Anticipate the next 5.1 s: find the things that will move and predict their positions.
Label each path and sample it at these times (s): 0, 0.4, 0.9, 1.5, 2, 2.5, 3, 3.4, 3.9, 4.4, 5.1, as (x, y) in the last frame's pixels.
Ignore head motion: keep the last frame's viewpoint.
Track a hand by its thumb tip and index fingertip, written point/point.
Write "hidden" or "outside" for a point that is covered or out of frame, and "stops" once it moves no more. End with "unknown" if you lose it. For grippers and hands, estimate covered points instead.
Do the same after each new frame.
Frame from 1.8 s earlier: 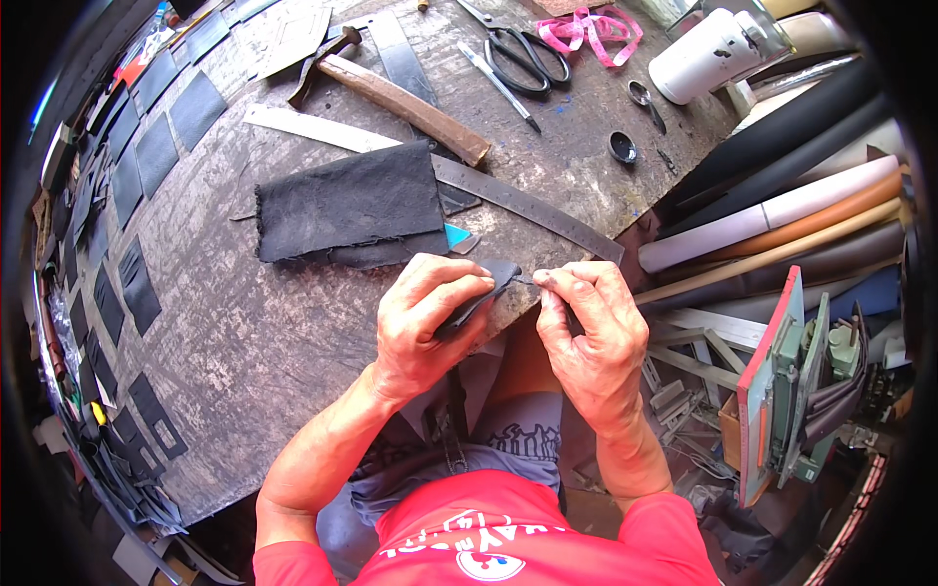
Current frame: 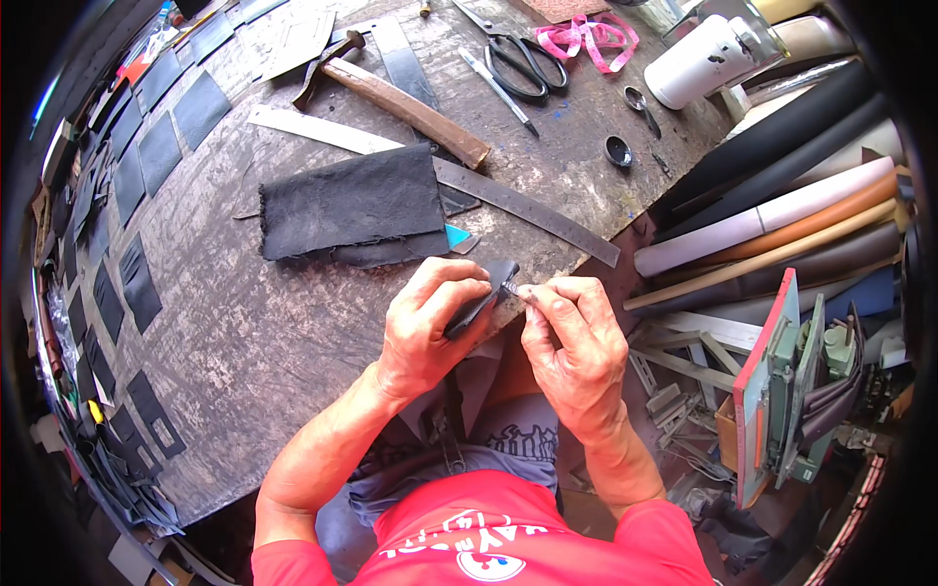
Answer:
black leather wallet panel with window cutout: (482, 293) (484, 293) (483, 287) (492, 287) (492, 286) (490, 286) (492, 284) (492, 281) (476, 269) (482, 273) (500, 282)
thin dye applicator stick: (516, 292) (523, 289) (629, 162) (545, 277) (535, 273) (505, 300) (510, 297) (509, 293) (628, 159) (632, 174) (514, 285)
left hand: (486, 311)/(485, 285) (485, 307)/(487, 285) (481, 302)/(480, 280) (490, 313)/(486, 287) (489, 315)/(487, 287) (492, 311)/(489, 285) (489, 306)/(490, 279) (485, 304)/(491, 273) (458, 278)/(455, 250) (464, 277)/(461, 249) (482, 303)/(486, 274)
right hand: (533, 312)/(534, 290) (546, 300)/(543, 281) (642, 169)/(639, 159) (564, 290)/(563, 272) (556, 279)/(553, 266) (524, 319)/(524, 298) (533, 311)/(532, 292) (536, 311)/(533, 291) (639, 161)/(637, 154) (640, 198)/(640, 185) (529, 311)/(527, 286)

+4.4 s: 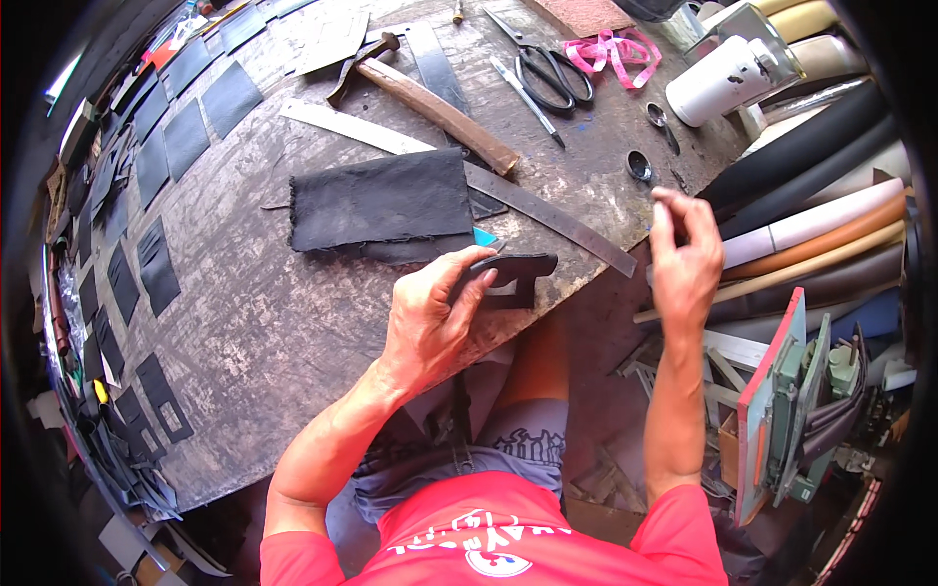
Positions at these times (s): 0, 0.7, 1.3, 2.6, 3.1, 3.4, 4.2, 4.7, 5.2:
black leather wallet panel with window cutout: (506, 275) (522, 285) (525, 287) (538, 293) stops
thin dye applicator stick: (651, 188) (537, 289) (530, 291) (560, 304) (550, 303) (552, 293) (537, 306) (566, 311) (562, 320)
left hand: (488, 279)/(487, 252) (504, 305)/(510, 276) (502, 302)/(511, 276) (508, 322)/(522, 298) (512, 315)/(518, 294) (509, 307)/(512, 283) (509, 313)/(514, 294) (520, 326)/(521, 303) (523, 329)/(523, 309)
right hand: (658, 211)/(658, 199) (550, 314)/(550, 289) (542, 317)/(543, 295) (574, 326)/(575, 306) (568, 323)/(569, 303) (565, 317)/(566, 294) (558, 325)/(558, 305) (584, 324)/(582, 308) (578, 332)/(573, 314)

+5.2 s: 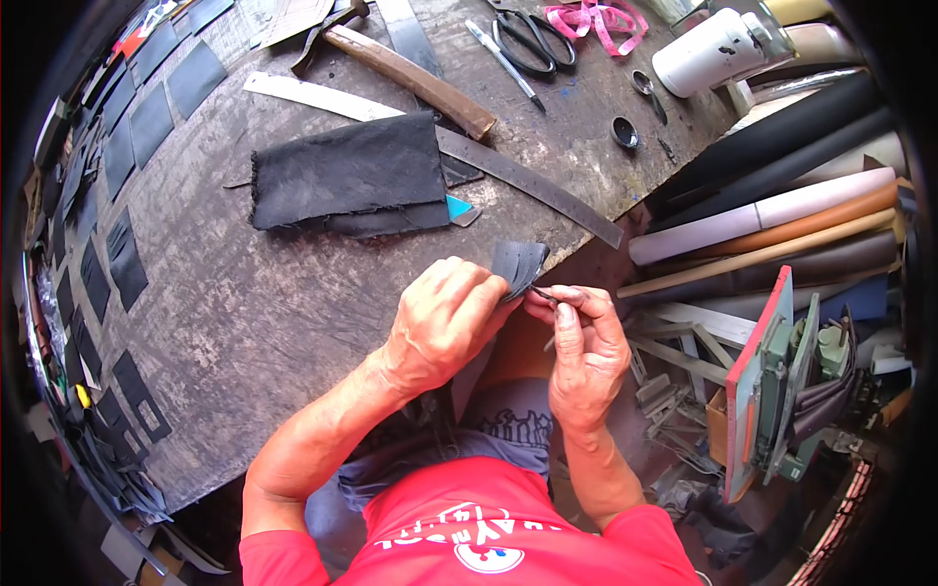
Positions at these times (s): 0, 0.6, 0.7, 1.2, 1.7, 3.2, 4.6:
black leather wallet panel with window cutout: (514, 272) (496, 255) (496, 258) (500, 259) stops
thin dye applicator stick: (545, 296) (523, 272) (520, 268) (520, 283) (533, 267) (537, 250) (534, 272)
left hand: (503, 306)/(503, 284) (482, 287)/(484, 254) (483, 293)/(485, 257) (488, 295)/(494, 263) (483, 296)/(495, 263) (474, 296)/(497, 260) (482, 308)/(497, 268)
right hand: (562, 308)/(557, 289) (537, 285)/(534, 265) (540, 285)/(539, 266) (542, 298)/(541, 278) (553, 283)/(552, 260) (559, 271)/(553, 248) (558, 292)/(554, 267)

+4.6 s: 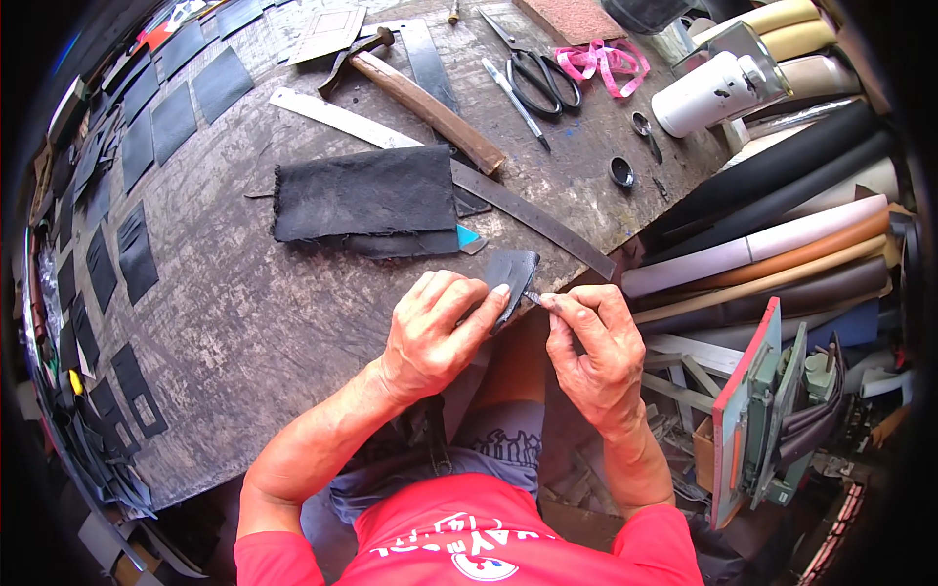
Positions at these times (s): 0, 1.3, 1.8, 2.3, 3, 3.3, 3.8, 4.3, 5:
black leather wallet panel with window cutout: (507, 281) (282, 335) (290, 326) (288, 371) (280, 393) (276, 395) (281, 391) (299, 357) (288, 367)
thin dye applicator stick: (535, 297) (639, 203) stops
folded black cloth rag: (366, 201) (368, 185) (429, 273) (353, 370) (308, 348) (293, 340) (292, 350) (413, 333) (371, 363)
left hand: (484, 329)/(502, 292) (271, 356)/(217, 339) (273, 335)/(265, 314) (253, 371)/(244, 360) (250, 369)/(229, 356) (246, 368)/(223, 351) (244, 367)/(223, 352) (271, 355)/(254, 349) (266, 368)/(248, 349)
right hand: (556, 317)/(554, 294) (340, 210)/(334, 178) (403, 287)/(389, 258) (349, 394)/(308, 365) (304, 378)/(270, 343) (271, 347)/(245, 309) (263, 353)/(249, 323) (384, 361)/(361, 329) (342, 395)/(303, 361)

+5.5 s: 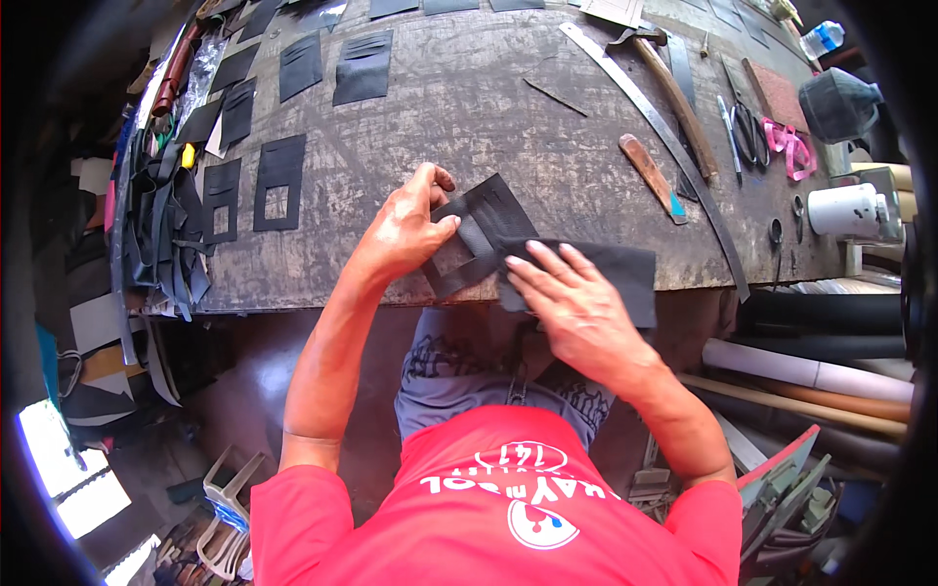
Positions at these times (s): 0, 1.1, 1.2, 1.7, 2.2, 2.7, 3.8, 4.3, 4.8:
black leather wallet panel with window cutout: (478, 236) (472, 250) (465, 239) (464, 237) (523, 314) (577, 275) (571, 277) (625, 313) (654, 341)
thin dye applicator stick: (777, 261) (777, 261) (777, 261) (777, 261) (777, 261) (776, 260) (769, 233) (642, 319) (639, 317)
folded black cloth rag: (577, 283) (586, 262) (539, 276) (589, 220) (603, 207) stops
left hand: (452, 222)/(445, 189) (447, 247)/(441, 212) (445, 238)/(441, 204) (429, 244)/(422, 214) (500, 338)/(506, 265) (551, 289)/(563, 269) (549, 306)/(560, 268) (579, 306)/(598, 267) (611, 337)/(630, 289)
right hand: (545, 301)/(523, 260) (550, 286)/(544, 232) (508, 317)/(491, 275) (546, 224)/(535, 186) (555, 322)/(572, 260) (753, 279)/(770, 266) (781, 246)/(782, 240) (655, 342)/(666, 329) (642, 343)/(665, 331)

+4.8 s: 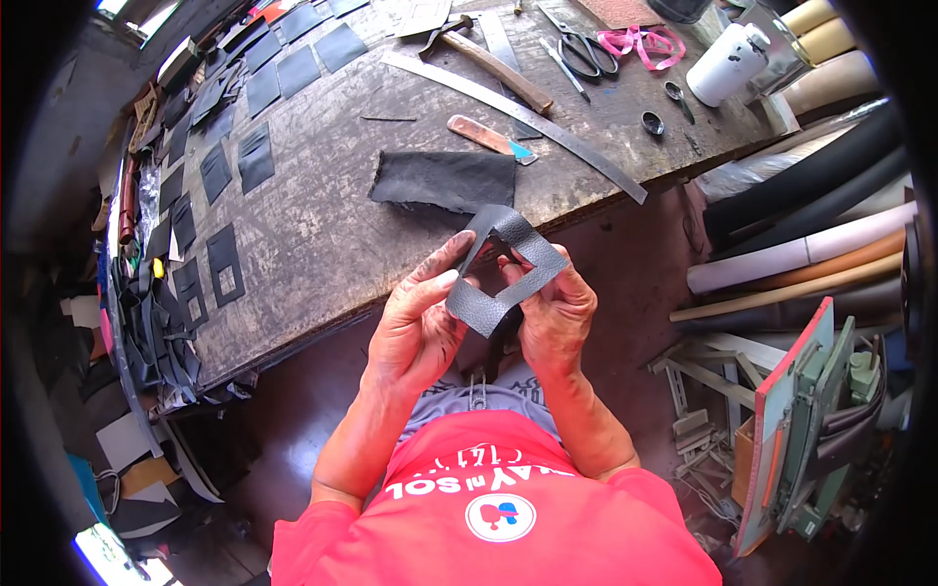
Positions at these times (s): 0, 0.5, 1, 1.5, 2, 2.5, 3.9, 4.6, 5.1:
thin dye applicator stick: (507, 258) (499, 272) (505, 266) (512, 274) (510, 276) (514, 278) (515, 293) (544, 239) (602, 205)
left hand: (445, 276)/(463, 234) (455, 282)/(472, 235) (454, 297)/(478, 241) (449, 299)/(481, 250) (453, 294)/(478, 247) (464, 300)/(477, 244) (462, 304)/(480, 240) (486, 299)/(498, 258) (476, 296)/(480, 249)
right hand: (503, 275)/(515, 255) (499, 291)/(506, 266) (508, 295)/(511, 271) (515, 289)/(518, 264) (513, 287)/(517, 267) (514, 292)/(522, 272) (528, 312)/(531, 296) (563, 263)/(558, 237) (609, 212)/(611, 197)

